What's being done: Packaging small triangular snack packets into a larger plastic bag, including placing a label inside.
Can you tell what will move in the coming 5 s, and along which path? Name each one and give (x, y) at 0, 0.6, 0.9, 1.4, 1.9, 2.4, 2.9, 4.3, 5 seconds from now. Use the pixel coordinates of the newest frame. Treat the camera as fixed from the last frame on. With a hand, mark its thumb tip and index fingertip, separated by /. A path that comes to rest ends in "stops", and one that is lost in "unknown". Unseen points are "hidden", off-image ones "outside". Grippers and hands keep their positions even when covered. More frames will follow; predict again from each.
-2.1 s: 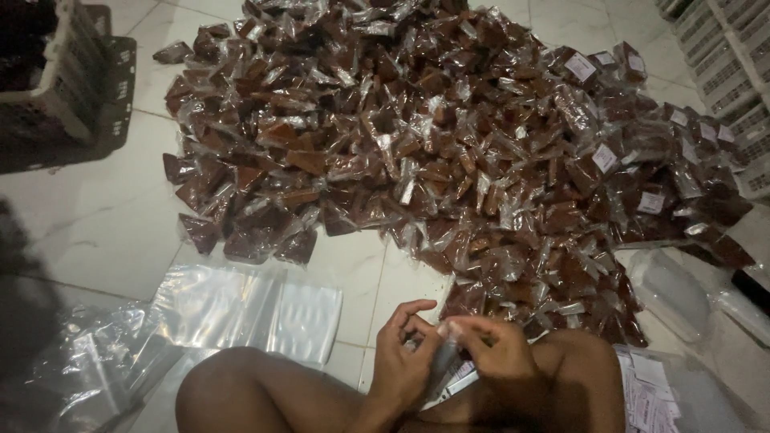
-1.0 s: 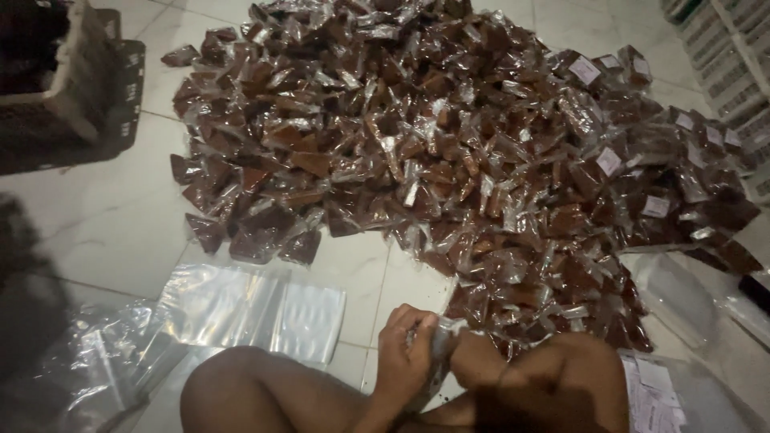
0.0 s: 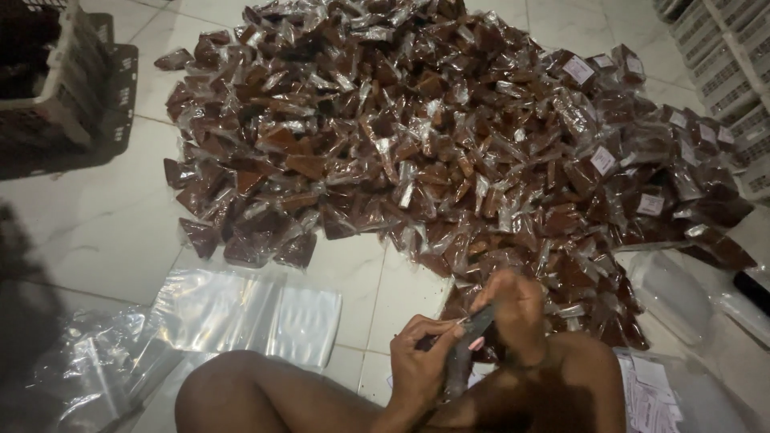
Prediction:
filled labeled snack bag: (455, 368) (460, 373) (457, 384) (437, 345) (617, 155) (592, 133) stops
small stapler with pink tip: (479, 327) (476, 327) (512, 315) (515, 306) stops
clear plastic bag: hidden hidden hidden hidden hidden hidden hidden (290, 273) (331, 274)
heap of wrapped brown triangular snacks: (405, 149) (405, 149) (405, 149) (405, 149) (405, 149) (406, 132) (413, 112) (436, 149) (436, 149)
left hand: (459, 332)/(459, 333) (468, 341)/(466, 350) (444, 411)/(440, 372) (442, 328)/(436, 310) (346, 237)/(336, 223) (227, 131)/(190, 134) (306, 96)/(307, 89) (359, 296)/(354, 300) (340, 259)/(335, 254)
right hand: (501, 278)/(486, 300) (478, 283)/(482, 316) (531, 267)/(511, 287) (457, 347)/(446, 313) (598, 197)/(560, 193) (498, 123)/(503, 130) (486, 90)/(485, 96) (400, 281)/(393, 270) (394, 258)/(381, 244)

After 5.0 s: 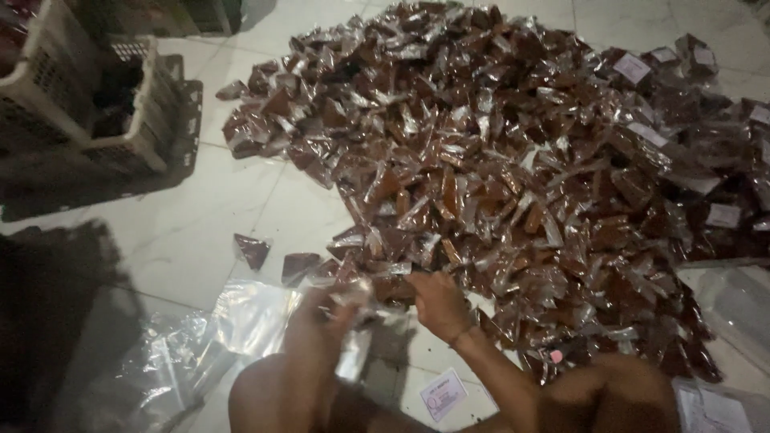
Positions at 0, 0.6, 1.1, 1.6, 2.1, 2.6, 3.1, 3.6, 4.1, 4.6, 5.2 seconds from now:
clear plastic bag: (346, 315) (233, 327) (359, 298) (427, 370) (414, 358) (400, 356) (415, 359) (405, 341) (383, 345) (385, 323) (389, 323)
wrapped brown triangular snack: hidden (432, 330) (433, 330) (477, 318) (427, 342) (413, 341) (428, 361) (413, 343) hidden hidden hidden
left hand: (354, 301)/(350, 293) (237, 306)/(236, 309) (392, 341)/(398, 334) (425, 379)/(425, 361) (416, 375)/(411, 357) (398, 353)/(396, 340) (421, 367)/(423, 336) (419, 368)/(416, 344) (412, 380)/(414, 376) (404, 370)/(410, 369) (404, 354)/(403, 331)
right hand: (417, 292)/(403, 277) (378, 337)/(342, 321) (428, 320)/(424, 310) (495, 322)/(478, 303) (435, 352)/(425, 330) (432, 344)/(422, 316) (426, 371)/(420, 347) (423, 361)/(416, 334) (348, 313)/(324, 293) (384, 270)/(370, 255) (412, 350)/(404, 325)

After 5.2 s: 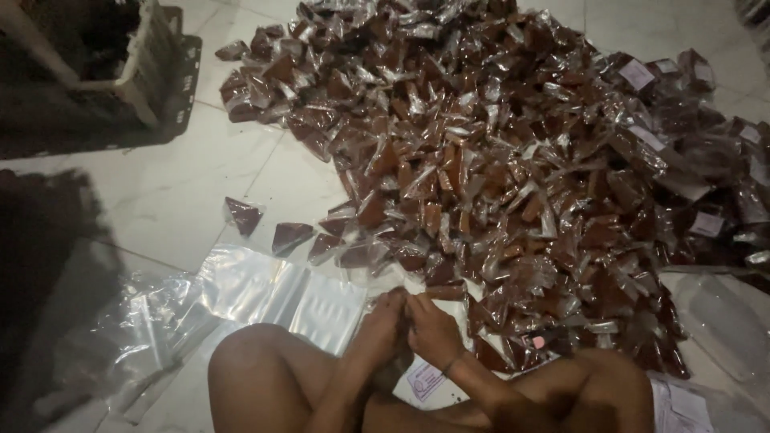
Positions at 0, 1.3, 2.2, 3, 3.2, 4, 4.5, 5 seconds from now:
clear plastic bag: (391, 295) (379, 288) (403, 297) (391, 288) (385, 291) (375, 285) (390, 291) (376, 280)
wrapped brown triangular snack: hidden hidden (391, 288) (386, 282) (384, 286) (386, 284) (386, 283) (372, 275)
wrapped brown triangular snack: hidden (374, 280) (415, 318) (436, 310) (434, 336) (402, 306) (394, 301) (379, 290)
wrapped brown triangular snack: hidden (407, 244) (461, 306) (440, 300) (441, 330) (406, 296) hidden hidden
left hand: (402, 325)/(403, 304) (377, 286)/(378, 273) (428, 327)/(432, 305) (414, 311)/(396, 278) (386, 317)/(388, 307) (395, 314)/(375, 279) (425, 345)/(418, 333) (401, 306)/(393, 305)
right hand: (410, 323)/(405, 298) (417, 270)/(403, 256) (460, 322)/(461, 289) (437, 332)/(448, 293) (438, 359)/(438, 324) (402, 322)/(392, 314) (414, 292)/(410, 301) (433, 293)/(435, 265)

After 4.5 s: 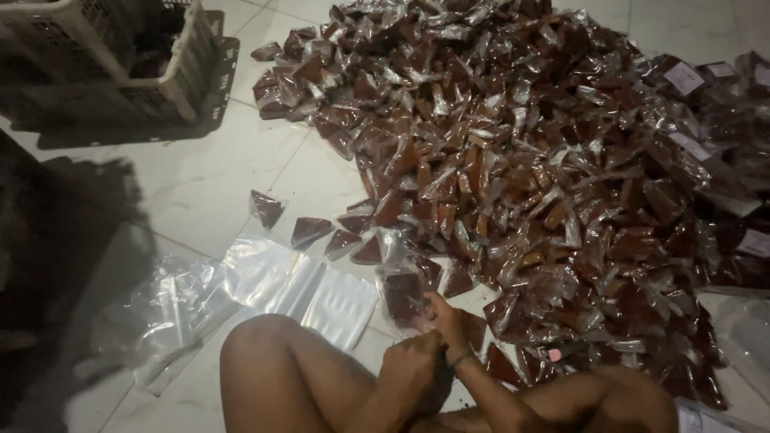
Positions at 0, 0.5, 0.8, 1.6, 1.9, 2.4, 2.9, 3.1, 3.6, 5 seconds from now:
clear plastic bag: (405, 297) (392, 285) (386, 284) (380, 289) (388, 289) (398, 297) (411, 308) (414, 308) (412, 291) (394, 274)
wrapped brown triangular snack: (402, 289) (387, 281) (383, 284) (376, 290) (385, 286) (394, 291) (404, 298) (406, 299) (406, 281) (388, 265)
wrapped brown triangular snack: (409, 308) (394, 296) hidden hidden hidden (401, 305) (414, 314) (415, 313) (413, 295) hidden
wrapped brown triangular snack: hidden (462, 278) (444, 299) (416, 303) (440, 307) (464, 315) (444, 340) (433, 332) (426, 306) hidden
left hand: (440, 355)/(433, 342) (416, 314)/(408, 312) (406, 295)/(417, 296) (390, 295)/(411, 280) (423, 329)/(417, 298) (413, 354)/(415, 345) (449, 369)/(458, 327) (455, 377)/(467, 349) (445, 371)/(437, 328) (419, 306)/(421, 293)
right hand: (431, 299)/(426, 309) (450, 301)/(453, 272) (436, 305)/(437, 285) (431, 311)/(430, 292) (454, 313)/(449, 290) (477, 329)/(477, 292) (467, 366)/(460, 337) (455, 350)/(467, 334) (445, 325)/(439, 297) (478, 295)/(497, 264)

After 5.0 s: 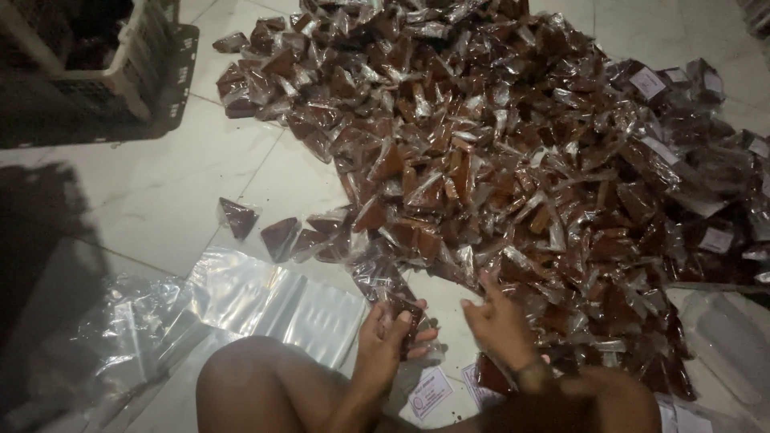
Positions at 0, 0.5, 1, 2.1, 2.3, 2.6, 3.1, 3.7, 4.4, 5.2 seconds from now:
clear plastic bag: (381, 284) (377, 285) (382, 286) (381, 297) (381, 295) (382, 295) (379, 302) stops
white printed paper label: (430, 393) (430, 393) (430, 393) (430, 393) (430, 393) (431, 390) (433, 384) (435, 378) (417, 349) (418, 345)
wrapped brown triangular snack: (404, 320) (399, 311) (418, 332) (454, 377) (430, 367) (414, 348) (393, 326) (391, 314) stops
wrapped brown triangular snack: (487, 274) (453, 246) (446, 329) (457, 364) (436, 354) (420, 341) hidden hidden hidden hidden
left hand: (409, 317)/(410, 302) (374, 294)/(399, 280) (402, 314)/(426, 303) (410, 362)/(405, 350) (395, 354)/(381, 324) (407, 368)/(370, 325) (425, 366)/(427, 367) (409, 356)/(410, 330) (421, 378)/(419, 376) (427, 385)/(424, 383)
right hand: (466, 302)/(484, 269) (456, 260)/(457, 247) (445, 348)/(443, 309) (468, 393)/(462, 356) (442, 382)/(447, 353) (414, 365)/(410, 347) (418, 341)/(417, 311) (439, 390)/(446, 377) (429, 357)/(427, 357) (423, 363)/(423, 345)

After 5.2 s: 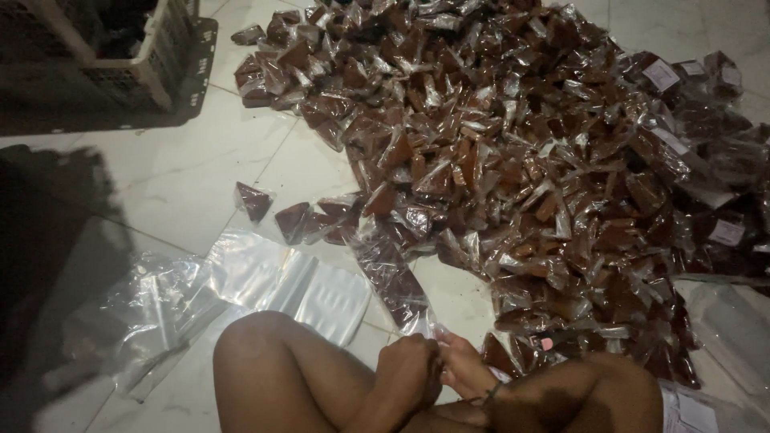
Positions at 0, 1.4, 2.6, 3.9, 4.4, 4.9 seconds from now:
clear plastic bag: (395, 285) (404, 299) (413, 292) (423, 287) (419, 297) (409, 300)
white printed paper label: (426, 328) (410, 301) (413, 278) (423, 270) hidden hidden
wrapped brown triangular snack: hidden hidden hidden (416, 237) (415, 251) (393, 247)
left hand: (435, 364)/(432, 362) (398, 274)/(376, 250) (409, 273)/(385, 241) (400, 236)/(398, 230) (380, 229)/(414, 216) (359, 229)/(392, 217)
right hand: (431, 345)/(431, 329) (414, 317)/(422, 309) (425, 309)/(432, 302) (430, 219)/(425, 213) (491, 187)/(472, 165) (446, 199)/(432, 174)

